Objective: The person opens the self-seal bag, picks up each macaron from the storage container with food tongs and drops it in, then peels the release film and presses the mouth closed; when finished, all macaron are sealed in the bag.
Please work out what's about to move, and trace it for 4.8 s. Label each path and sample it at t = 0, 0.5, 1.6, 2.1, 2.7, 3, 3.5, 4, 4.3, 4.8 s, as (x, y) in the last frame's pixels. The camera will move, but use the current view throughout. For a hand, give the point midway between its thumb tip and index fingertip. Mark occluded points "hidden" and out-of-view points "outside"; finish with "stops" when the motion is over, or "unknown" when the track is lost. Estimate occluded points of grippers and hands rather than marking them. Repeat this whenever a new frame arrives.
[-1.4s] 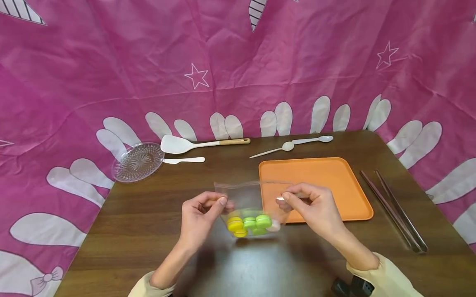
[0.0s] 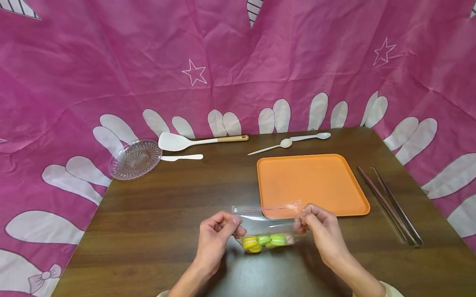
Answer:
clear self-seal bag of macarons: (269, 231) (268, 231) (253, 237) (251, 238) (252, 240) (253, 239) (252, 239) (251, 236) stops
right hand: (300, 218) (299, 216) (236, 214) (233, 213) (240, 213) (239, 211) (236, 210) (237, 209) (239, 207) (244, 202)

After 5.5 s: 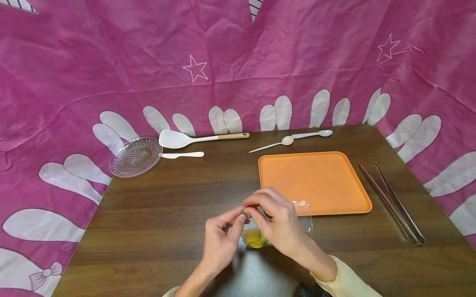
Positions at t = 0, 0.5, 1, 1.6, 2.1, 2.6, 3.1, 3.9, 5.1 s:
clear self-seal bag of macarons: (258, 234) (259, 235) (261, 235) (260, 235) (266, 231) (272, 228) stops
thin clear release film strip: hidden hidden hidden hidden (258, 198) (268, 199) (287, 193) (359, 177) (388, 204)
right hand: (241, 207) (244, 209) (246, 211) (249, 211) (259, 199) (274, 187) (301, 178) (383, 159) (408, 187)

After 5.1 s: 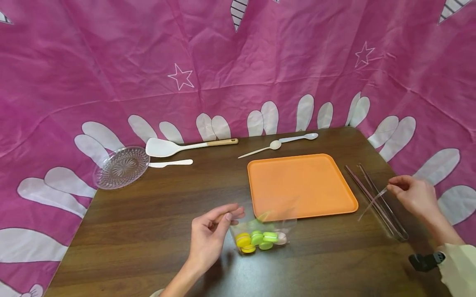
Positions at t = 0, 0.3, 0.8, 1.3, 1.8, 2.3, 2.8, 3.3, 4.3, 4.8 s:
thin clear release film strip: (373, 202) (376, 200) (385, 195) (386, 184) (393, 183) (398, 181) (377, 188) (380, 179) (378, 187) (379, 196)
right hand: (389, 185) (396, 184) (407, 178) (406, 181) (399, 182) (405, 166) (390, 178) (393, 168) (371, 187) (374, 197)

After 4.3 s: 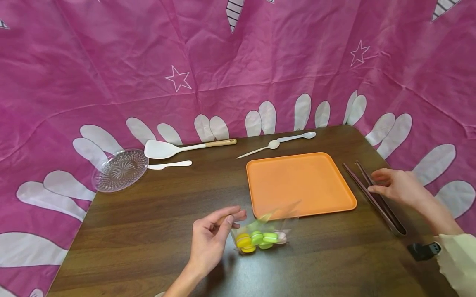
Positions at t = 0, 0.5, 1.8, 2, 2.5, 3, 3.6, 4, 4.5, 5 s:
thin clear release film strip: (376, 184) (377, 193) (377, 185) (377, 184) (370, 179) (377, 177) (367, 214) (366, 210) (364, 190) (365, 198)
right hand: (369, 184) (372, 194) (377, 180) (375, 184) (375, 182) (376, 185) (368, 213) (366, 206) (365, 199) (368, 200)

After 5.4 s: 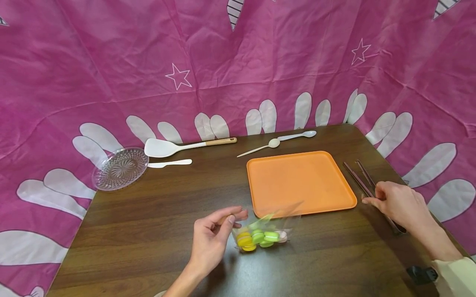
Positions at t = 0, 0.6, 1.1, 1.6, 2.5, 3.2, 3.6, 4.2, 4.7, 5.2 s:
thin clear release film strip: (364, 197) (369, 177) (378, 191) (391, 209) (394, 184) (377, 191) (372, 175) (375, 187) (365, 198) (379, 193)
right hand: (371, 201) (372, 187) (379, 183) (393, 194) (405, 161) (376, 178) (374, 187) (359, 208) (369, 198) (398, 169)

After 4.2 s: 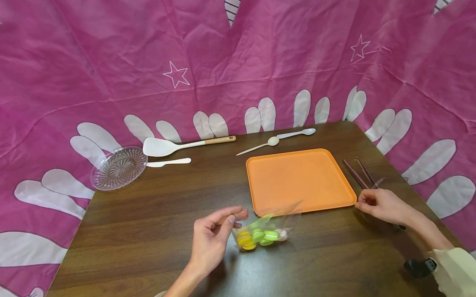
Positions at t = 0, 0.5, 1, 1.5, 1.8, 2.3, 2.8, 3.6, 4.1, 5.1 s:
thin clear release film strip: (375, 185) (364, 196) (379, 190) (390, 209) (384, 202) (380, 194) (374, 183) (398, 192) stops
right hand: (359, 206) (368, 196) (397, 167) (381, 183) (381, 185) unknown

